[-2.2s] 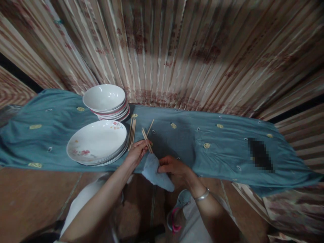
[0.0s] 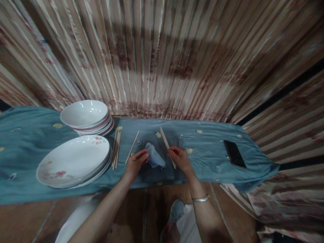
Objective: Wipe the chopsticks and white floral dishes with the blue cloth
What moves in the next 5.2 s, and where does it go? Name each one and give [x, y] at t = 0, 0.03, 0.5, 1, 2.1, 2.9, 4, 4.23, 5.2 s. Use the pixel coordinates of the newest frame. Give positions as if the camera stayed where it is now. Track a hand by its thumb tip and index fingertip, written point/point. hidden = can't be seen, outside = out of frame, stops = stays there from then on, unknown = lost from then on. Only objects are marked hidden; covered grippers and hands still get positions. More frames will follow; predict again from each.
pair of wooden chopsticks: [168, 148] [171, 147] [195, 143] [191, 142] [193, 148] stops
pair of wooden chopsticks: [133, 146] [133, 146] [133, 146] [133, 146] [133, 146] [133, 146] [139, 152] [146, 155] [153, 150]
left hand: [150, 154]/[149, 150] [150, 154]/[149, 150] [146, 158]/[144, 153] [141, 159]/[141, 156] [132, 162]/[131, 150] [130, 160]/[130, 147] [140, 157]/[141, 153] [147, 162]/[147, 158] [148, 161]/[149, 160]
right hand: [168, 150]/[167, 153] [171, 149]/[170, 152] [197, 150]/[197, 151] [194, 149]/[196, 151] [179, 143]/[179, 141] [176, 142]/[174, 141] [155, 151]/[154, 152] [153, 147]/[151, 151] [156, 146]/[154, 148]

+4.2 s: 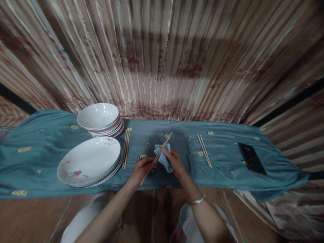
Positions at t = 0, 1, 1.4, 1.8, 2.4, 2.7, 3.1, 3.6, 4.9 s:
blue cloth: [164, 157] [168, 154] [167, 156] [167, 148] [158, 150] [157, 154] [157, 154] hidden [172, 145]
pair of wooden chopsticks: [157, 157] [164, 153] [159, 148] [163, 147] [158, 143] [165, 143] [165, 142] [163, 159] [161, 157]
left hand: [157, 164]/[157, 159] [158, 163]/[159, 162] [155, 159]/[155, 158] [157, 159]/[158, 158] [155, 156]/[155, 157] [157, 159]/[157, 159] [156, 159]/[158, 159] [159, 165]/[160, 169] [156, 164]/[156, 167]
right hand: [163, 149]/[160, 152] [166, 148]/[164, 150] [166, 147]/[166, 156] [172, 146]/[169, 149] [163, 150]/[161, 152] [158, 155]/[159, 156] [158, 154]/[160, 156] unknown

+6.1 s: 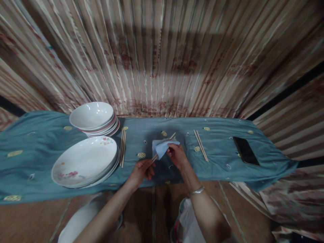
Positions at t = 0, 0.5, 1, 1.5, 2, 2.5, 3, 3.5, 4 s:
blue cloth: [164, 147] [167, 144] [162, 148] [156, 152] [169, 143] [150, 155] [163, 146] [161, 147] [152, 155]
pair of wooden chopsticks: [158, 154] [158, 156] [163, 141] [164, 140] [159, 157] [162, 140] [156, 155] [156, 156] [162, 141]

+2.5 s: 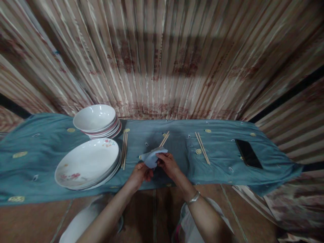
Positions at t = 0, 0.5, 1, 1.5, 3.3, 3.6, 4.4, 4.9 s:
blue cloth: [152, 157] [164, 148] [163, 149] [153, 158] [170, 145] [165, 152] [149, 176] [147, 181]
pair of wooden chopsticks: [163, 142] [158, 157] [157, 158] [164, 143] [159, 158] [158, 158] [149, 156] [148, 160]
left hand: [153, 163]/[153, 170] [154, 163]/[155, 169] [155, 163]/[155, 167] [153, 164]/[151, 170] [155, 164]/[155, 169] [156, 163]/[156, 168] [146, 154]/[148, 155] [150, 158]/[151, 158]
right hand: [156, 154]/[157, 156] [169, 144]/[171, 146] [167, 146]/[169, 148] [156, 154]/[157, 155] [174, 142]/[177, 144] unknown

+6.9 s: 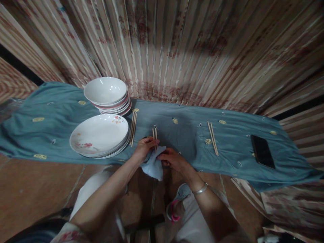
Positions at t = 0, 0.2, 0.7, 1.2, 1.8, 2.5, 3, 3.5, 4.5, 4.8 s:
blue cloth: [154, 164] [153, 165] [154, 173] [154, 169] [156, 171] [157, 173] [159, 162] [166, 173] [175, 148] [180, 150]
pair of wooden chopsticks: [155, 138] [154, 140] [154, 144] [154, 142] [156, 143] [153, 143] [165, 135] [159, 142] [176, 147] [173, 138]
left hand: [160, 141]/[156, 143] [159, 140]/[155, 142] [157, 138]/[153, 139] [158, 139]/[155, 140] [158, 137]/[156, 138] [155, 135]/[152, 136] [163, 140]/[160, 142] [156, 134]/[153, 134] [166, 136]/[164, 139] [167, 134]/[165, 136]
right hand: [157, 158]/[161, 160] [156, 160]/[159, 161] [157, 167]/[159, 167] [158, 163]/[160, 164] [158, 164]/[160, 165] [158, 167]/[159, 168] [161, 156]/[162, 157] [165, 168]/[165, 168] [174, 142]/[171, 141] [166, 148]/[165, 145]

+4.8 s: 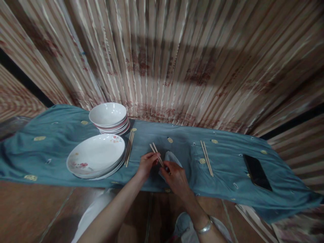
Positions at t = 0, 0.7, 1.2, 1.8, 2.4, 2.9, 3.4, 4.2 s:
pair of wooden chopsticks: [159, 159] [178, 155] [222, 152] [220, 153] [214, 152] [213, 159] stops
single wooden chopstick: [130, 149] [130, 149] [130, 149] [130, 149] [130, 149] [130, 149] [134, 145] [134, 142]
left hand: [162, 154]/[160, 156] [170, 158]/[169, 154] [169, 163]/[172, 158] [168, 164]/[171, 159] [164, 165]/[167, 159] [147, 161]/[147, 150] stops
right hand: [161, 168]/[160, 165] [176, 162]/[172, 159] [213, 156]/[211, 155] [212, 157]/[211, 157] [209, 156]/[208, 156] [197, 154]/[197, 151] [190, 154]/[187, 151] [189, 154]/[186, 152]

